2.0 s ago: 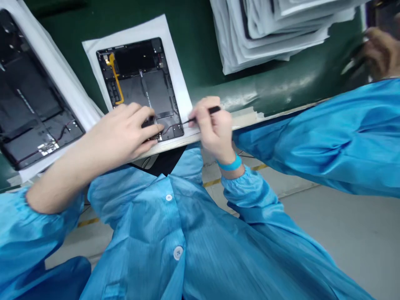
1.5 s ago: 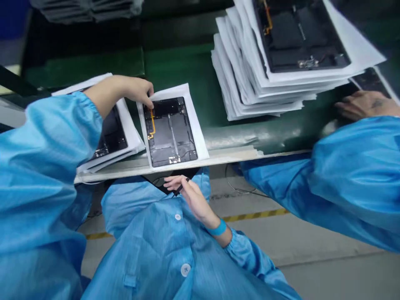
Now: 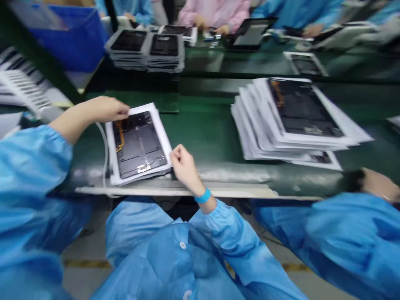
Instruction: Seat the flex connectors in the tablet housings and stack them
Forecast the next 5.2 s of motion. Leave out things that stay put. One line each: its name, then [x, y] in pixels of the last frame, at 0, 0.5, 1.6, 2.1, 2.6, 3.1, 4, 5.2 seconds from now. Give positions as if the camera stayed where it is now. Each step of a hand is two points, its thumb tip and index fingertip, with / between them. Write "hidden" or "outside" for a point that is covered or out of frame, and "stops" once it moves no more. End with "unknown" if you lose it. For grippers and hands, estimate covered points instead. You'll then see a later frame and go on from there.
black tablet housing on white foam sheet: [139, 145] [143, 156] stops
black tablet housing on white foam sheet: [303, 107] [303, 107] [303, 107] [299, 103] [293, 111] [293, 120] [200, 153] [200, 153]
black tweezers: hidden hidden hidden hidden [386, 149] [372, 164] hidden [218, 171]
left hand: [129, 121]/[121, 123] [197, 84]/[192, 85] [260, 92]/[256, 84] [270, 76]/[258, 76] [265, 83]/[253, 84] [259, 78]/[252, 81] [180, 155]/[177, 154] [198, 185]/[202, 183]
right hand: [168, 153]/[174, 159] [204, 163]/[206, 174] [361, 137]/[375, 150] [351, 127]/[370, 123] [339, 133]/[365, 148] [336, 147]/[360, 166] [242, 181]/[241, 191] [214, 167]/[210, 175]

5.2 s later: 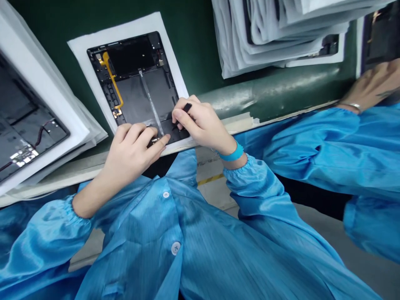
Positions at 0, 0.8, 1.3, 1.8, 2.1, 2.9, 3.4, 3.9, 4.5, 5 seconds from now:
black tweezers: [182, 114] [194, 115] [183, 125] [181, 126] [185, 117] [197, 112] [191, 116] [191, 116] [198, 115] [193, 117]
left hand: [160, 144]/[165, 138] [158, 146]/[167, 138] [159, 145]/[163, 147] [159, 144]/[162, 139] [159, 146]/[164, 139] [161, 145]/[169, 136] [162, 144]/[171, 136] [164, 146]/[170, 133] [164, 145]/[168, 133] [165, 144]/[171, 131]
right hand: [171, 110]/[174, 124] [186, 113]/[179, 124] [177, 122]/[171, 133] [173, 124]/[166, 133] [174, 117]/[172, 127] [189, 108]/[181, 121] [184, 114]/[176, 125] [185, 111]/[179, 125] [188, 113]/[181, 125] [185, 112]/[180, 125]

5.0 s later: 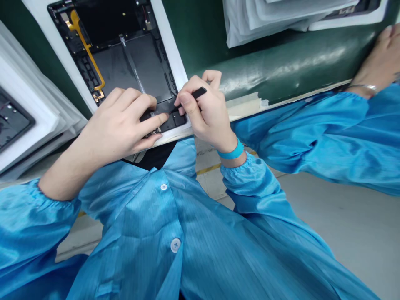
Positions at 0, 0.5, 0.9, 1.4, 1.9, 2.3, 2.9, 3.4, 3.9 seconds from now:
black tweezers: [190, 98] [188, 100] [190, 99] [189, 100] [198, 82] [209, 77] [210, 75] [210, 76] [212, 164]
left hand: [160, 133]/[167, 118] [160, 131]/[166, 118] [161, 131]/[166, 116] [160, 132]/[168, 117] [162, 112]/[158, 113] [163, 102]/[156, 109] [159, 101]/[154, 109] [159, 107]/[155, 110] unknown
right hand: [180, 92]/[176, 110] [178, 96]/[174, 111] [181, 95]/[173, 110] [179, 94]/[173, 111] [190, 71]/[181, 95] [202, 55]/[195, 88] [203, 58]/[196, 88] [203, 53]/[196, 85] [213, 148]/[200, 170]

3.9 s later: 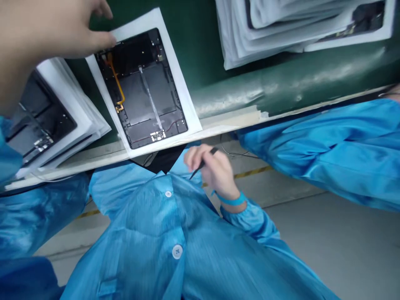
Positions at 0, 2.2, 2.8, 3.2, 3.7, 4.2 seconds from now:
black tweezers: [203, 163] [334, 121] outside [175, 161] [193, 148] [170, 108]
right hand: [203, 149]/[194, 169] outside/[288, 104] unknown

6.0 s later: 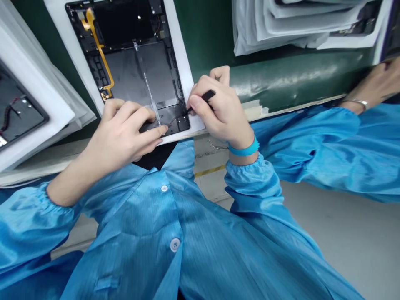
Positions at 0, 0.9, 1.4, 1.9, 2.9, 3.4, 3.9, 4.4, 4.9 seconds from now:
black tweezers: [200, 102] [189, 117] [187, 117] [187, 117] [185, 118] [184, 116] [195, 109] [197, 106] [200, 105]
left hand: [159, 138]/[163, 128] [160, 140]/[159, 131] [162, 139]/[157, 131] [157, 140]/[158, 129] [155, 137]/[158, 130] [155, 138]/[158, 130] [155, 135]/[164, 128] [164, 121]/[158, 124] [163, 121]/[158, 122]
right hand: [188, 98]/[187, 112] [179, 115]/[173, 125] [179, 115]/[176, 125] [181, 116]/[171, 124] [178, 120]/[168, 124] [174, 119]/[171, 122] [187, 105]/[181, 117] [191, 100]/[185, 114] [192, 99]/[184, 112]

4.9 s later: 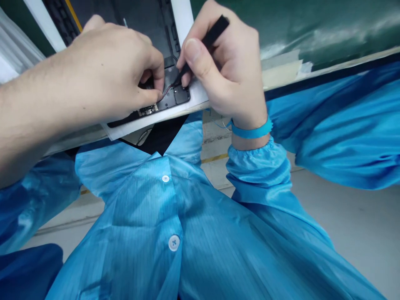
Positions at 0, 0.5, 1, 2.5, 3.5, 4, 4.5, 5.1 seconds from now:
right hand: [182, 35]/[178, 71] [195, 38]/[185, 74] [185, 38]/[183, 73] [185, 42]/[185, 76] [147, 50]/[166, 77] [185, 42]/[184, 74] [185, 36]/[188, 74] [181, 43]/[182, 74]

